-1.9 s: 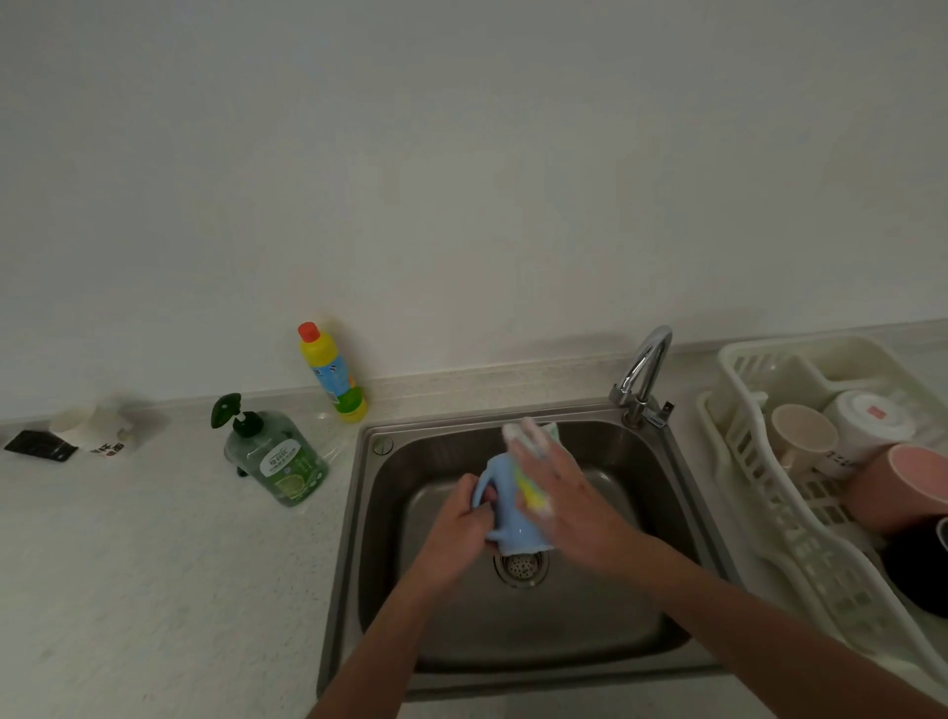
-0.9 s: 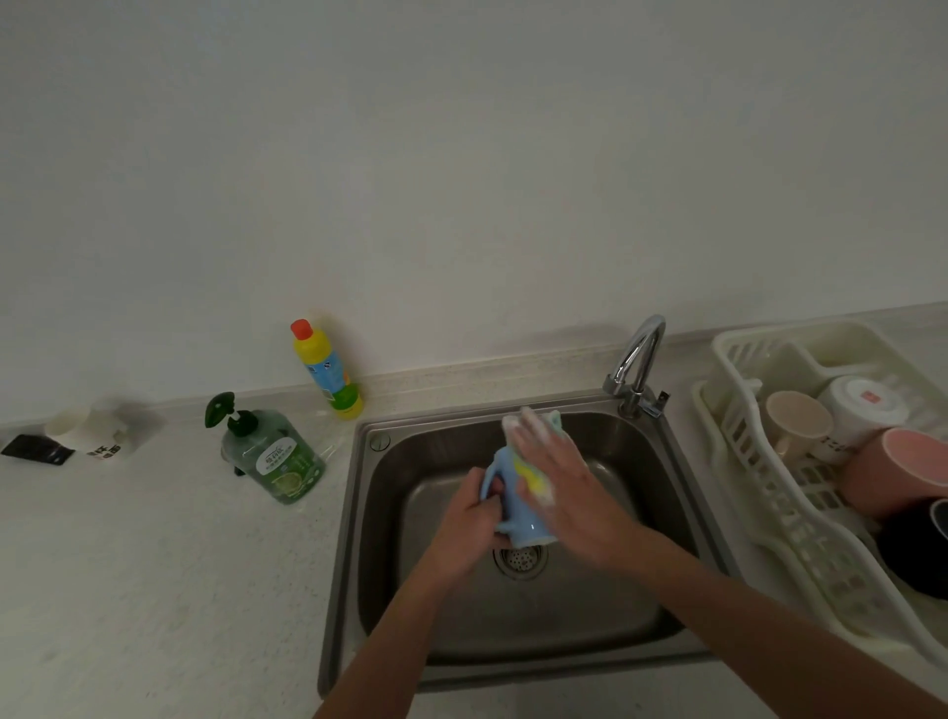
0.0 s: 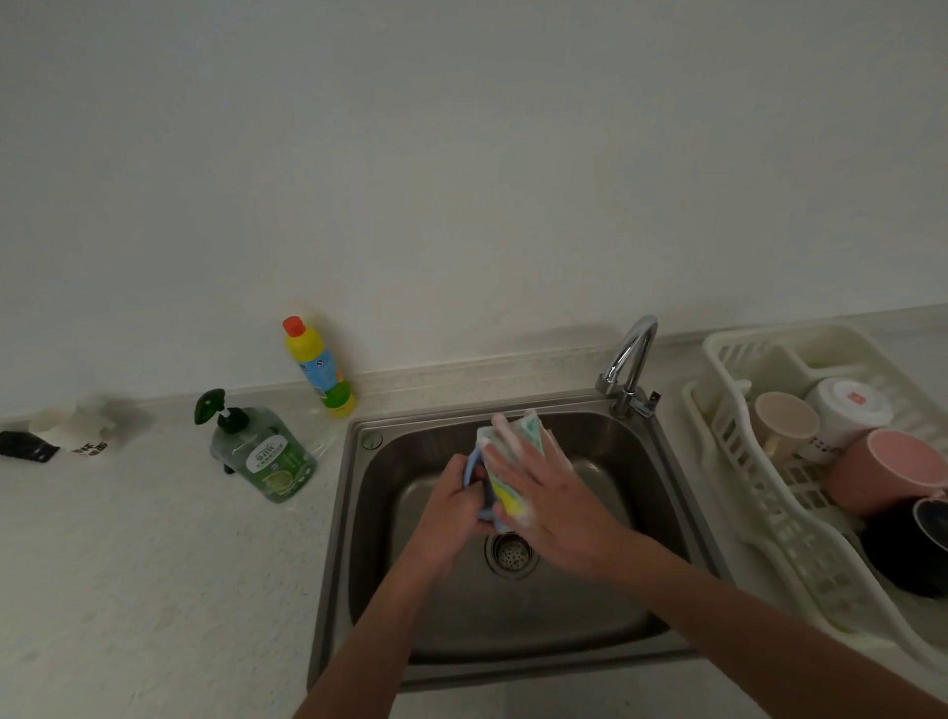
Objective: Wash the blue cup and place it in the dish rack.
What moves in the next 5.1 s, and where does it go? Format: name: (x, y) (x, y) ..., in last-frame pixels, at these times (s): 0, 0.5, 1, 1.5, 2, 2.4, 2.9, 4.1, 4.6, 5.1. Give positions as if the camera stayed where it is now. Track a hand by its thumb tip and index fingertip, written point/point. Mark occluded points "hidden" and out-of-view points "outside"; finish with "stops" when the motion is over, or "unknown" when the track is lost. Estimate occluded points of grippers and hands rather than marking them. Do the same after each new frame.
blue mug: (505, 488) (506, 492) (513, 489) (496, 471) (497, 473) (511, 485) (508, 487) (509, 515) stops
yellow-green sponge: (511, 464) (521, 451) (541, 442) (541, 456) (538, 460) (548, 452) (546, 464) (523, 497) (524, 497) (520, 486)
left hand: (484, 489)/(493, 476) (482, 494)/(490, 484) (481, 497)/(490, 488) (468, 488)/(475, 475) (470, 491)/(477, 477) (480, 501)/(488, 484) (478, 504)/(487, 488) (498, 518)/(509, 496) stops
right hand: (495, 498)/(489, 431) (505, 464)/(503, 412) (523, 460)/(526, 408) (521, 477)/(524, 425) (520, 480)/(525, 423) (529, 465)/(535, 416) (527, 493)/(536, 431) (512, 524)/(499, 465) (509, 536)/(495, 468) (507, 520)/(493, 454)

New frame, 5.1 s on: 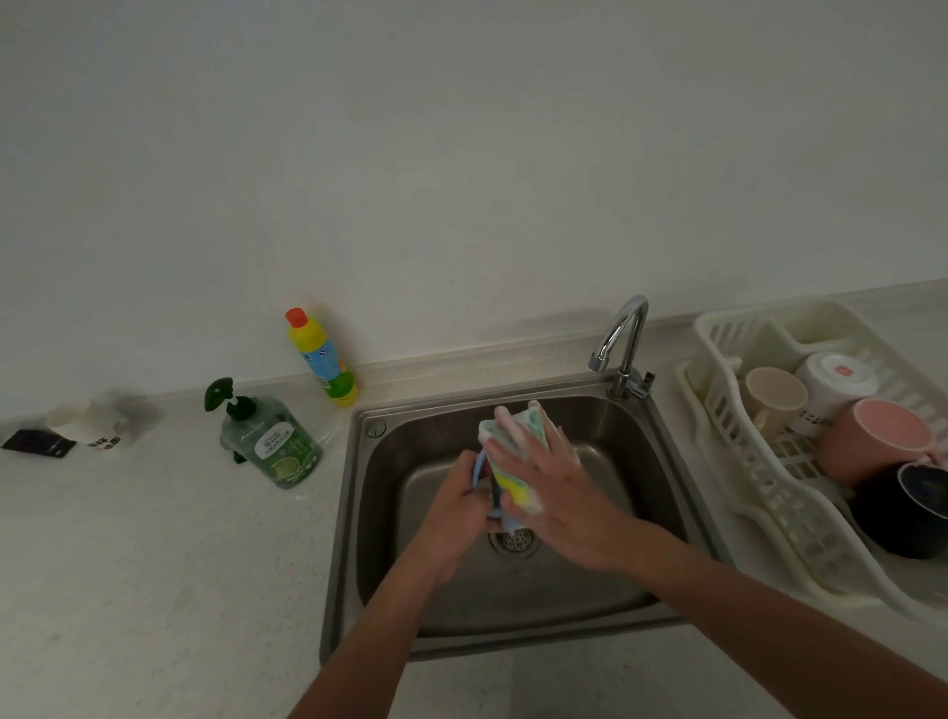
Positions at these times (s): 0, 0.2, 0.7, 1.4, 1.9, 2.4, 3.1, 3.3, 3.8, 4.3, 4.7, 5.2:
blue mug: (505, 485) (521, 471) (523, 471) (496, 450) (518, 463) (510, 470) (528, 475) (531, 454) (511, 454) (489, 444) (497, 480) (501, 480)
yellow-green sponge: (514, 457) (554, 429) (544, 426) (535, 436) (547, 423) (531, 432) (567, 490) (574, 444) (528, 411) (524, 425) (506, 442) (521, 439)
left hand: (490, 490)/(505, 469) (484, 489)/(496, 463) (488, 487)/(500, 465) (472, 469)/(483, 452) (486, 479)/(494, 456) (483, 483)/(493, 460) (491, 484)/(504, 469) (497, 460)/(491, 440) (489, 466)/(501, 461) (465, 466)/(474, 443) (472, 481)/(480, 462) (471, 490)/(473, 470)
right hand: (502, 488)/(488, 427) (538, 450)/(542, 398) (528, 439)/(530, 390) (511, 465)/(512, 407) (531, 435)/(535, 393) (507, 458)/(522, 402) (529, 459)/(519, 462) (530, 454)/(522, 440) (502, 475)/(503, 386) (500, 469)/(522, 394) (488, 475)/(491, 411) (506, 468)/(505, 418)

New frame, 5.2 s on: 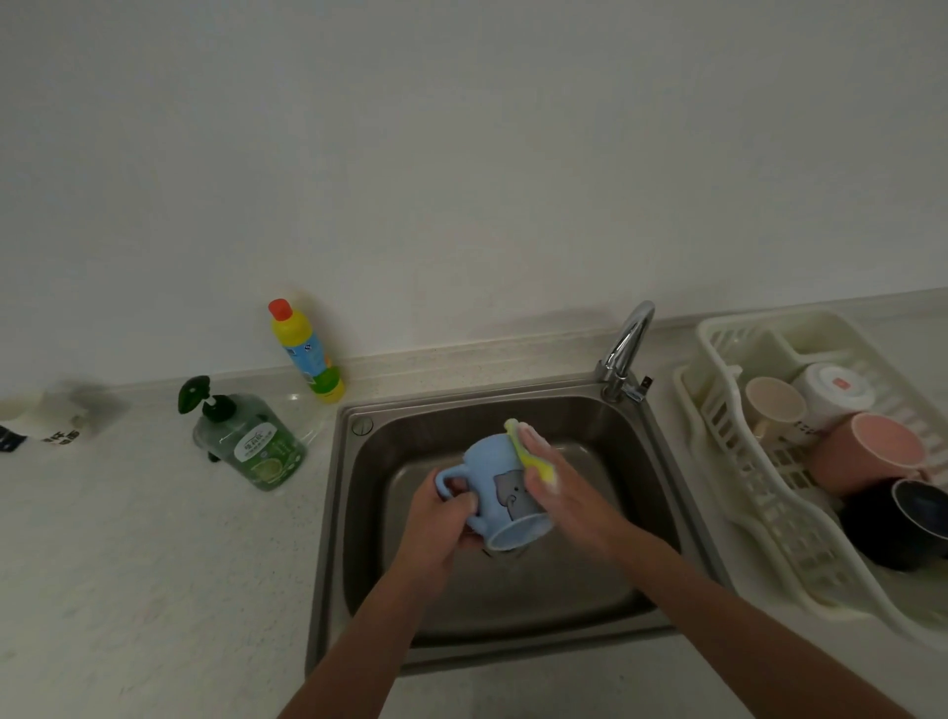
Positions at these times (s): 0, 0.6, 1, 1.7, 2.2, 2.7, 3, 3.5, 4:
blue mug: (504, 492) (485, 488) (534, 483) (537, 506) (509, 500) (504, 516) (494, 497) (506, 492) (521, 514)
yellow-green sponge: (529, 454) (517, 484) (586, 465) (555, 484) (523, 462) (511, 493) (522, 494) (535, 490) (538, 502)
left hand: (472, 503)/(473, 482) (477, 504)/(475, 482) (515, 503)/(511, 484) (539, 504)/(529, 488) (492, 509)/(493, 487) (490, 520)/(489, 497) (482, 512)/(480, 492) (490, 510)/(492, 490) (513, 524)/(515, 500)
right hand: (513, 485)/(512, 431) (501, 515)/(488, 463) (569, 502)/(548, 455) (549, 523)/(521, 475) (505, 487)/(501, 434) (486, 524)/(479, 471) (494, 525)/(491, 471) (515, 519)/(502, 468) (524, 536)/(509, 477)

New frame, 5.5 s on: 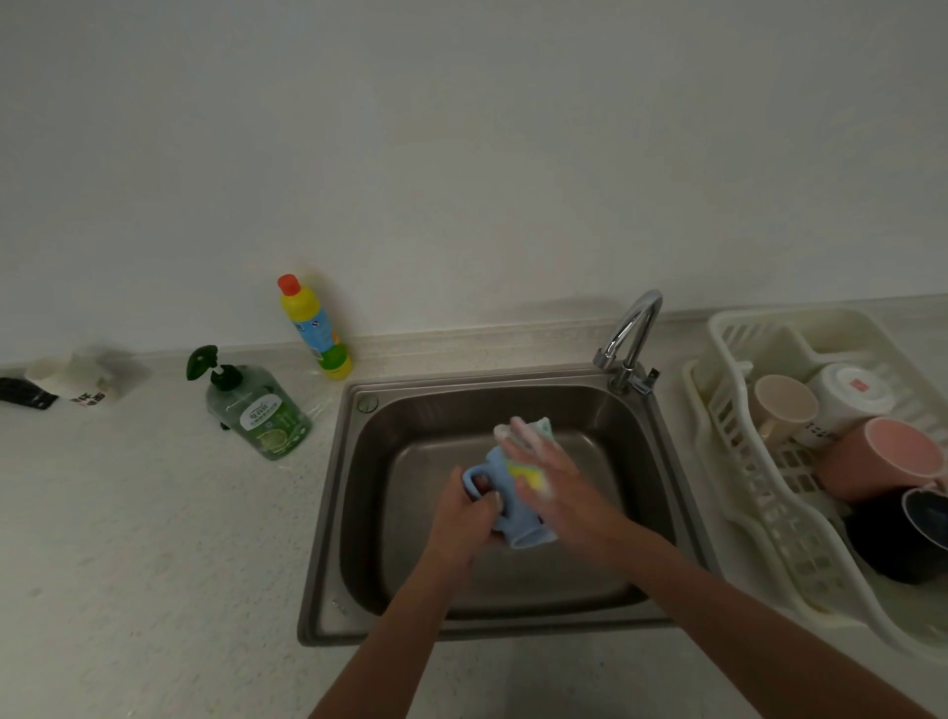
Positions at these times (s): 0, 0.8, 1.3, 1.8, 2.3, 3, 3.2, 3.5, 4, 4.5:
blue mug: (515, 501) (497, 457) (493, 465) (489, 468) (484, 469) (516, 493) (508, 468) (511, 490) (513, 480) (524, 482)
yellow-green sponge: (526, 455) (542, 456) (534, 455) (527, 456) (527, 458) (522, 441) (550, 446) (522, 447) (524, 441) (552, 439)
left hand: (498, 501)/(495, 481) (472, 471)/(471, 454) (470, 481)/(472, 462) (467, 484)/(470, 464) (463, 488)/(463, 469) (491, 492)/(497, 478) (478, 480)/(487, 465) (496, 488)/(499, 470) (496, 480)/(497, 461) (477, 468)/(493, 471)
right hand: (508, 474)/(500, 435) (518, 482)/(525, 429) (510, 480)/(507, 432) (508, 483)/(502, 431) (514, 469)/(510, 425) (501, 467)/(496, 417) (540, 462)/(534, 417) (503, 479)/(494, 431) (506, 470)/(496, 420) (513, 481)/(526, 413)

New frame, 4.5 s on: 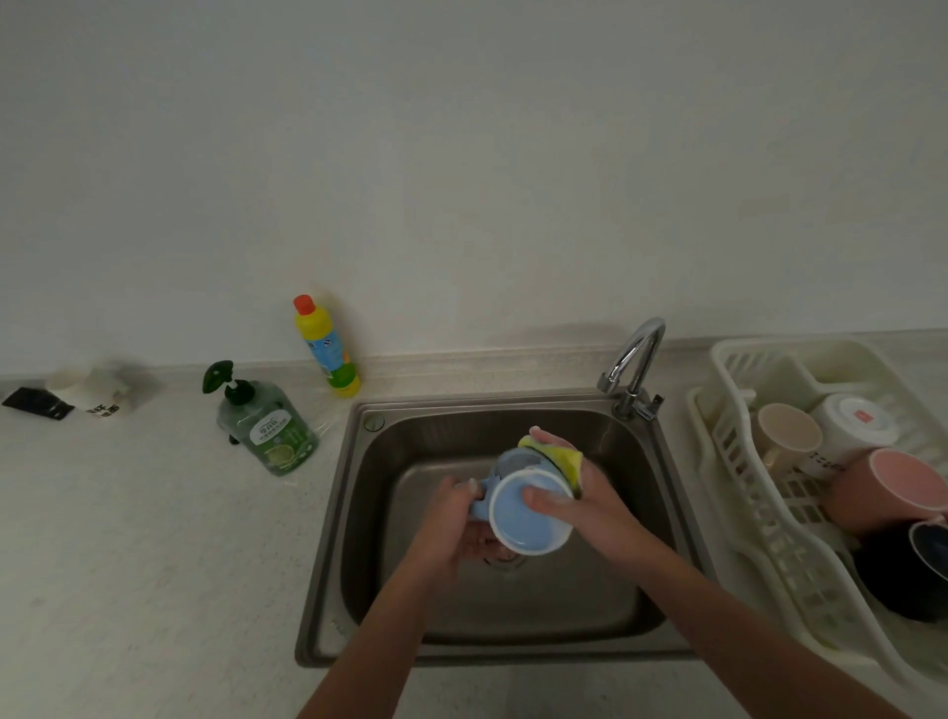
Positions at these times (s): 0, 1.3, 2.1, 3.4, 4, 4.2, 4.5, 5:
blue mug: (527, 503) (516, 500) (517, 500) (522, 496) (523, 502) (509, 496) stops
yellow-green sponge: (555, 460) (554, 467) (550, 471) (555, 488) (541, 453) (547, 497) (553, 480) (543, 487)
left hand: (481, 487)/(497, 492) (521, 506)/(509, 529) (517, 512)/(510, 531) (529, 507)/(517, 531) (521, 509)/(511, 527) (519, 513)/(508, 536) (516, 504)/(510, 523) (518, 510)/(508, 542)
right hand: (517, 501)/(530, 433) (559, 486)/(548, 464) (555, 491)/(542, 472) (563, 504)/(550, 488) (541, 477)/(524, 455) (554, 508)/(538, 489) (559, 500)/(544, 479) (546, 501)/(533, 484)

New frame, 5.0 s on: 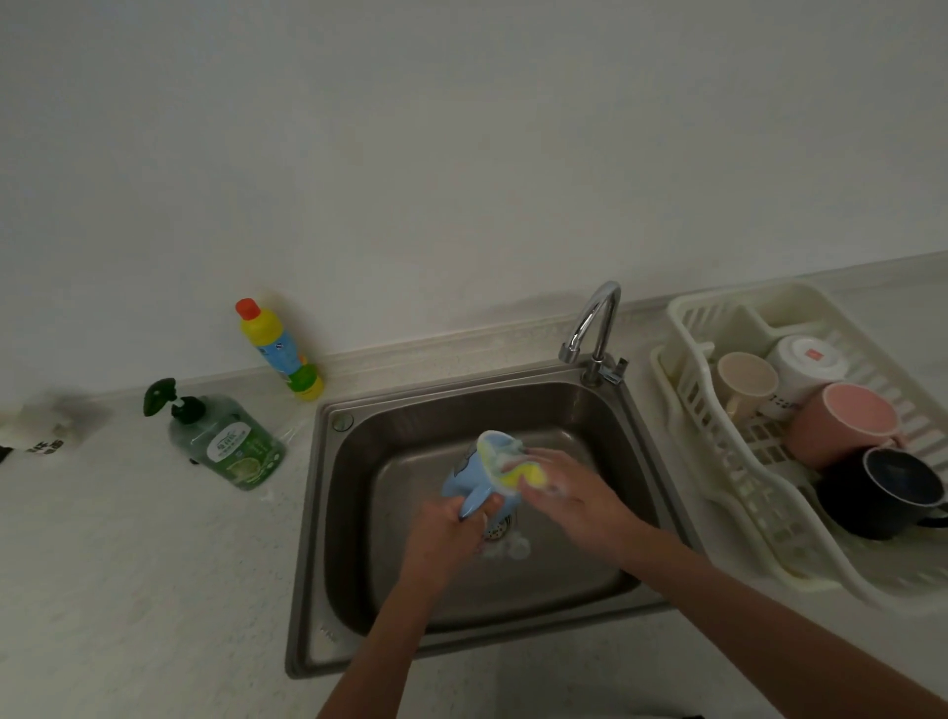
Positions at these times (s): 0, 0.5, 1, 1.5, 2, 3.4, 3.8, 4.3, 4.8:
blue mug: (481, 477) (490, 486) (490, 474) (490, 486) (470, 478) (449, 455) (450, 448) (508, 467) (560, 470)
yellow-green sponge: (512, 467) (494, 433) (515, 437) (517, 455) (483, 440) (462, 365) stops
left hand: (493, 492)/(487, 525) (499, 489)/(495, 518) (493, 481)/(489, 503) (491, 490)/(484, 512) (473, 475)/(466, 500) (450, 456)/(443, 481) (457, 460)/(447, 482) (480, 471)/(478, 459) (529, 472)/(539, 479)
right hand: (517, 480)/(503, 465) (497, 454)/(483, 435) (509, 455)/(501, 447) (518, 469)/(510, 462) (488, 450)/(486, 460) (481, 383)/(468, 369) (444, 391)/(453, 406) (497, 457)/(502, 451) (556, 492)/(543, 422)

